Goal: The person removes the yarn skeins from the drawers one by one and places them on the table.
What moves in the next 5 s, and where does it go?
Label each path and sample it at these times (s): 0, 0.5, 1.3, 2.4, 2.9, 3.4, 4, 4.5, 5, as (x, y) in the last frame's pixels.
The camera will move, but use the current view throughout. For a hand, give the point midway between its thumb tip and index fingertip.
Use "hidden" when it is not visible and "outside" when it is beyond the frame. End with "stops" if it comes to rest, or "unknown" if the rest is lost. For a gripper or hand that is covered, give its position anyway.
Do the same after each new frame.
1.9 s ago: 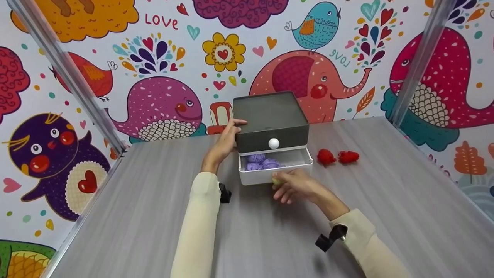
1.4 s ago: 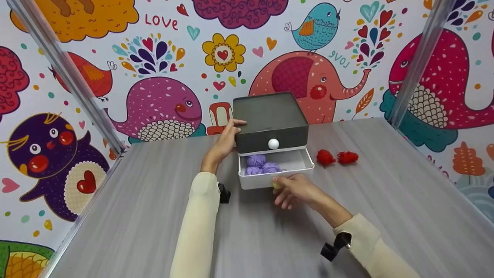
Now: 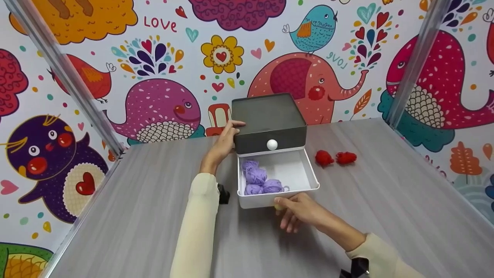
purple yarn skein: (255, 173) (255, 173) (255, 173) (255, 173) (255, 173) (255, 173) (255, 178) (259, 173) (270, 164)
right hand: (275, 212) (277, 221) (281, 227) (264, 189) (256, 191) (252, 191) (257, 191) (267, 187) (281, 177)

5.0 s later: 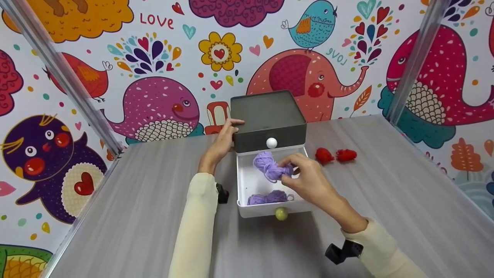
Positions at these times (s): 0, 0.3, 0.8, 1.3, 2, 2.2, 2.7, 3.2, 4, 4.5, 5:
purple yarn skein: (269, 167) (286, 157) (313, 141) (329, 136) (332, 152) (329, 159) (328, 168) (328, 173) stops
right hand: (281, 176) (298, 168) (324, 151) (338, 146) (338, 161) (337, 167) (337, 177) (338, 181) (328, 166) (307, 165) (281, 185)

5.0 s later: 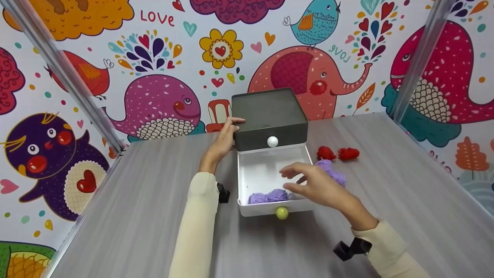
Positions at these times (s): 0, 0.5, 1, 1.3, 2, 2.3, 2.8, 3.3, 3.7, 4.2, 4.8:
purple yarn skein: (268, 197) (268, 197) (268, 197) (267, 197) (270, 193) (273, 188) (294, 166) (326, 147) (349, 140) (356, 147) (357, 159)
right hand: (282, 184) (276, 197) (276, 197) (276, 199) (279, 194) (281, 188) (303, 168) (337, 149) (362, 143) (368, 149) (365, 162)

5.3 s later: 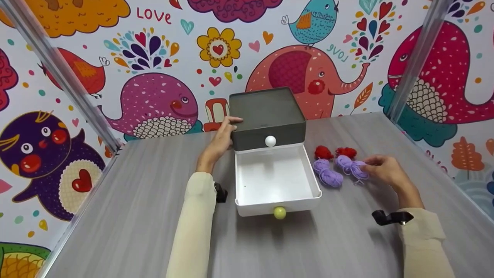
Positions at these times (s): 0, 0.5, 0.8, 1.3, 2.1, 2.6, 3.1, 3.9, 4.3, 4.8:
right hand: (359, 170) (357, 173) (359, 172) (359, 160) (326, 159) (301, 179) (290, 205) (279, 221) (278, 222) (278, 213)

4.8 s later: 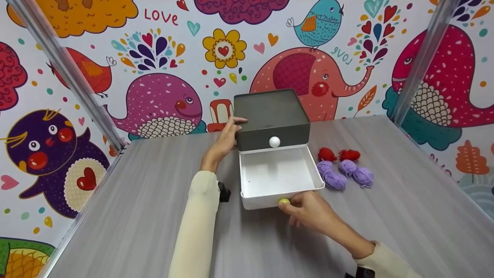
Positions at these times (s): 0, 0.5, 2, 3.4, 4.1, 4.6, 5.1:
white drawer with green knob: (281, 178) (280, 174) (276, 166) (274, 158) stops
right hand: (282, 213) (280, 205) (275, 188) (273, 173) (271, 172) (271, 171) (274, 177)

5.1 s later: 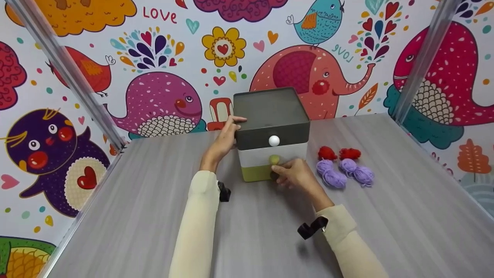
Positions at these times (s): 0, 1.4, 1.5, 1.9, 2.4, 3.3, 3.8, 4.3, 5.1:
olive green drawer: (272, 172) (272, 172) (272, 172) (272, 172) (273, 171) (274, 174) (274, 176) (276, 179) (278, 187)
right hand: (274, 176) (274, 181) (274, 181) (273, 181) (272, 180) (272, 186) (273, 190) (276, 199) (281, 213)

